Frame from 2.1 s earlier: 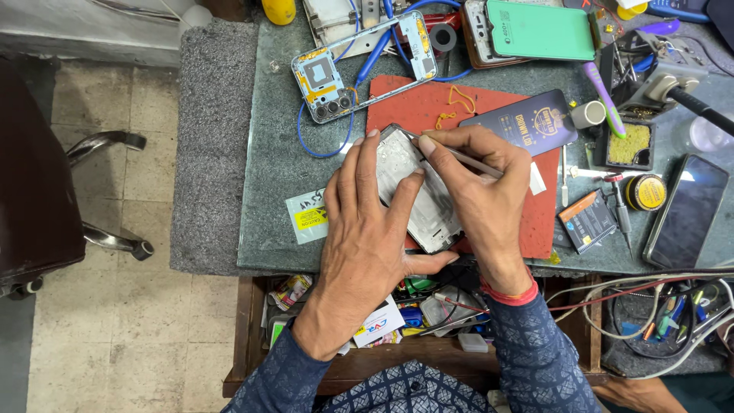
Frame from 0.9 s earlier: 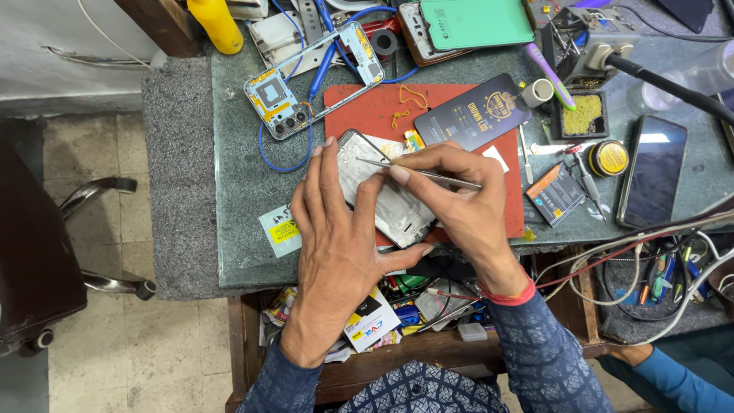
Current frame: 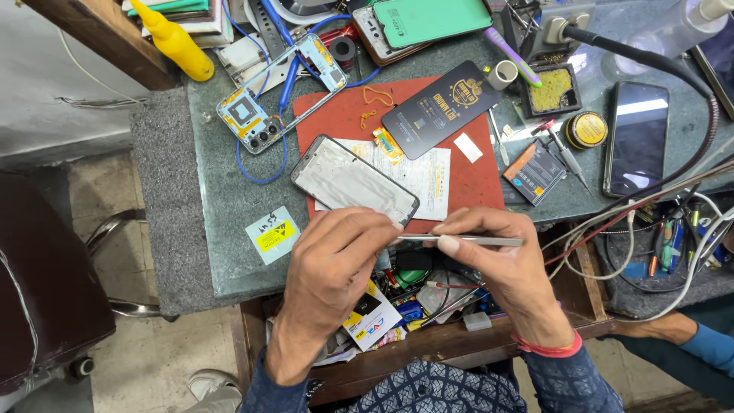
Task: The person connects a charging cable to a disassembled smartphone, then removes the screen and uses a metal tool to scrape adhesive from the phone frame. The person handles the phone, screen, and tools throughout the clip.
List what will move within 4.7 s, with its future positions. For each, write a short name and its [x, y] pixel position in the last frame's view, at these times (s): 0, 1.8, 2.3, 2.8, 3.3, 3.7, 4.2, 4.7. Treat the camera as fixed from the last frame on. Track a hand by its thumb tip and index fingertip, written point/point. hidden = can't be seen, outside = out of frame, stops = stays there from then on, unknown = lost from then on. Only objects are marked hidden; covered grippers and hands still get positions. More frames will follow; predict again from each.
silver phone frame with black rim: [354, 185] [354, 185] [354, 185] [363, 197] [325, 191] [346, 200] [355, 188] [378, 190]
metal tweezers: [461, 240] [625, 369] [525, 289] [537, 269] [538, 237] [442, 127] [459, 47] [451, 17]
black Crown LCD replacement screen: [440, 109] [440, 109] [440, 109] [440, 109] [440, 109] [434, 113] [441, 62] [421, 14]
right hand: [444, 245]/[438, 236] [710, 312]/[725, 272] [522, 277]/[525, 251] [532, 279]/[523, 233] [507, 208]/[505, 188] [450, 151]/[423, 115] [458, 103]/[439, 44] [422, 36]/outside

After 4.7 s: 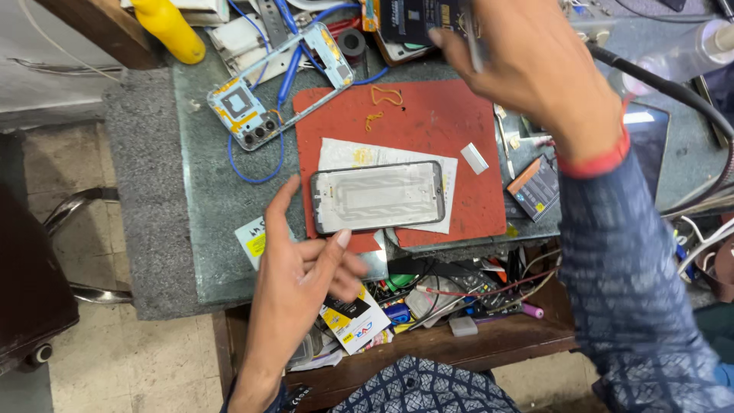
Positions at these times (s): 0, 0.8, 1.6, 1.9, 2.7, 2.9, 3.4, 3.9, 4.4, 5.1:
metal tweezers: [470, 29] [488, 219] [465, 208] [462, 210] [460, 214] [457, 211] [459, 190] [451, 192] [450, 193] [444, 192]
left hand: [345, 235]/[300, 184] [417, 229]/[382, 159] [417, 223]/[387, 158] [418, 224]/[385, 159] [415, 224]/[386, 159] [415, 223]/[387, 157] [414, 223]/[385, 156] [413, 224]/[388, 155] [413, 224]/[384, 157] [415, 226]/[382, 157]
right hand: [438, 45]/outside [458, 201]/[461, 184] [437, 187]/[446, 180] [433, 186]/[446, 186] [432, 186]/[443, 187] [430, 183]/[441, 184] [426, 174]/[433, 168] [418, 182]/[421, 173] [418, 179]/[424, 172] [411, 185]/[411, 171]

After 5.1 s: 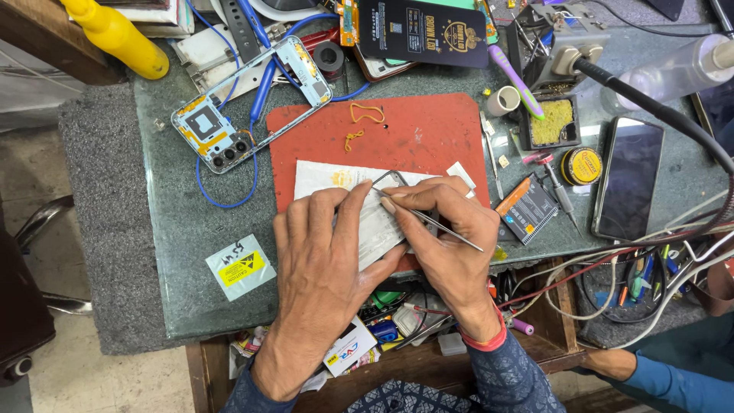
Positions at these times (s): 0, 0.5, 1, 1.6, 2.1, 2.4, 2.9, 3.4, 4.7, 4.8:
silver phone frame with black rim: [372, 225] [374, 224] [374, 225] [374, 226] [375, 227] [372, 225] [363, 228] stops
metal tweezers: [430, 219] [451, 204] [455, 188] [440, 182] [466, 253] [420, 274] [418, 276] stops
left hand: [400, 253]/[364, 183] [399, 251]/[363, 183] [398, 253]/[363, 185] [399, 255]/[364, 184] [385, 207]/[367, 176] [368, 186]/[361, 191] [342, 213]/[340, 212] [180, 249]/[159, 283] [354, 203]/[347, 201] [339, 203]/[334, 204]
right hand: [395, 211]/[395, 197] [408, 192]/[417, 184] [406, 186]/[419, 180] [401, 185]/[413, 181] [435, 214]/[437, 191] [380, 250]/[392, 227] [380, 251]/[392, 228] [379, 251]/[389, 226] [371, 265]/[388, 228] [371, 266]/[389, 226]

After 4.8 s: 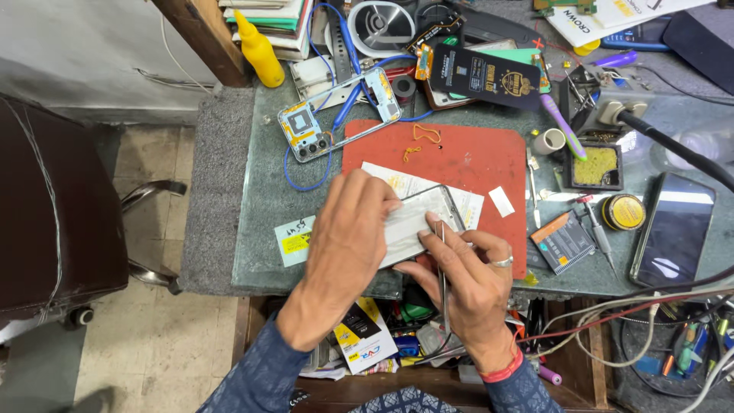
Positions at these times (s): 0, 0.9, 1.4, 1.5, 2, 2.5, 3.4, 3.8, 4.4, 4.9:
silver phone frame with black rim: [401, 229] [411, 230] [414, 229] [414, 230] [413, 228] [411, 230] [410, 229] [413, 230] [416, 229] [421, 229]
metal tweezers: [443, 280] [442, 278] [441, 278] [441, 278] [439, 278] [505, 278] [508, 239] [478, 232] [489, 209] [500, 185]
left hand: [390, 203]/[385, 203] [427, 191]/[420, 187] [430, 191]/[418, 189] [425, 192]/[418, 188] [433, 198]/[421, 188] [420, 200]/[429, 192] [424, 265]/[406, 194] [434, 261]/[419, 196] stops
right hand: [406, 267]/[428, 232] [406, 265]/[425, 232] [406, 264]/[425, 234] [405, 264]/[424, 233] [404, 265]/[425, 235] [479, 238]/[476, 211] [471, 227]/[470, 210] [449, 218]/[454, 204] [451, 207]/[460, 196] [458, 196]/[467, 186]

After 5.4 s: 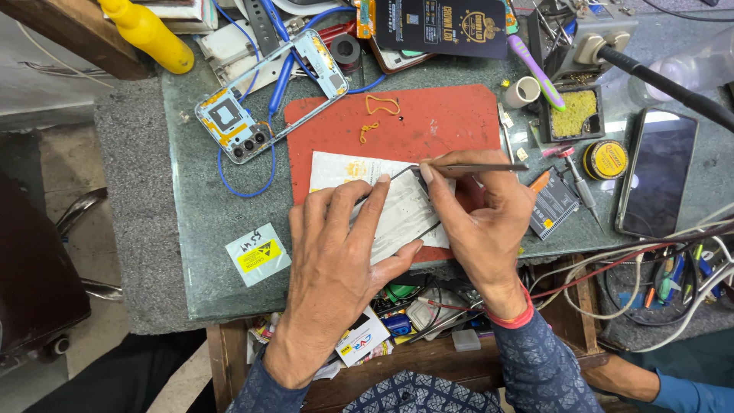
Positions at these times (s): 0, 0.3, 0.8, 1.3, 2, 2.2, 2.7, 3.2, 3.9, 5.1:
metal tweezers: [471, 169] [493, 204] [497, 211] [508, 257] [494, 252] [487, 260] [490, 252] [501, 242] [509, 254] [501, 242]
right hand: [430, 174]/[441, 164] [451, 193]/[459, 189] [453, 199]/[461, 190] [470, 229]/[478, 226] [458, 219]/[465, 215] [460, 227]/[466, 223] [461, 223]/[468, 221] [467, 220]/[475, 213] [472, 225]/[479, 220] [466, 220]/[473, 210]

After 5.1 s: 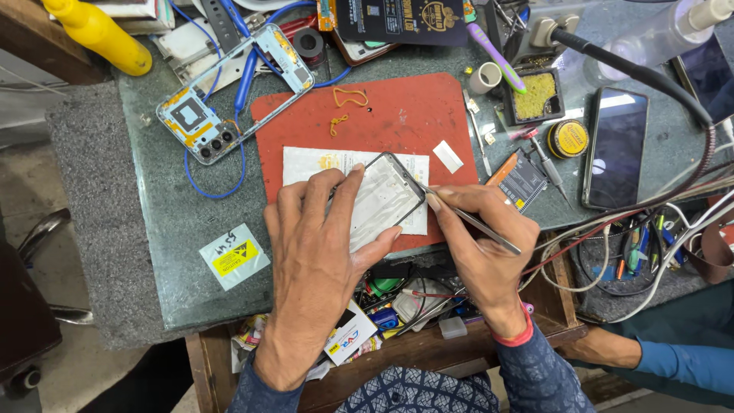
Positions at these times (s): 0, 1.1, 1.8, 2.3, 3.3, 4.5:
metal tweezers: [474, 221] [478, 222] [451, 204] [447, 181] [493, 230] [476, 223]
left hand: [397, 236]/[356, 171] [397, 237]/[357, 172] [398, 239]/[356, 172] [396, 236]/[353, 171] [389, 232]/[362, 166] [371, 217]/[384, 160]
right hand: [439, 203]/[445, 193] [442, 199]/[449, 198] [415, 185]/[422, 178] [430, 173]/[430, 169] [466, 210]/[475, 190] [439, 217]/[437, 204]

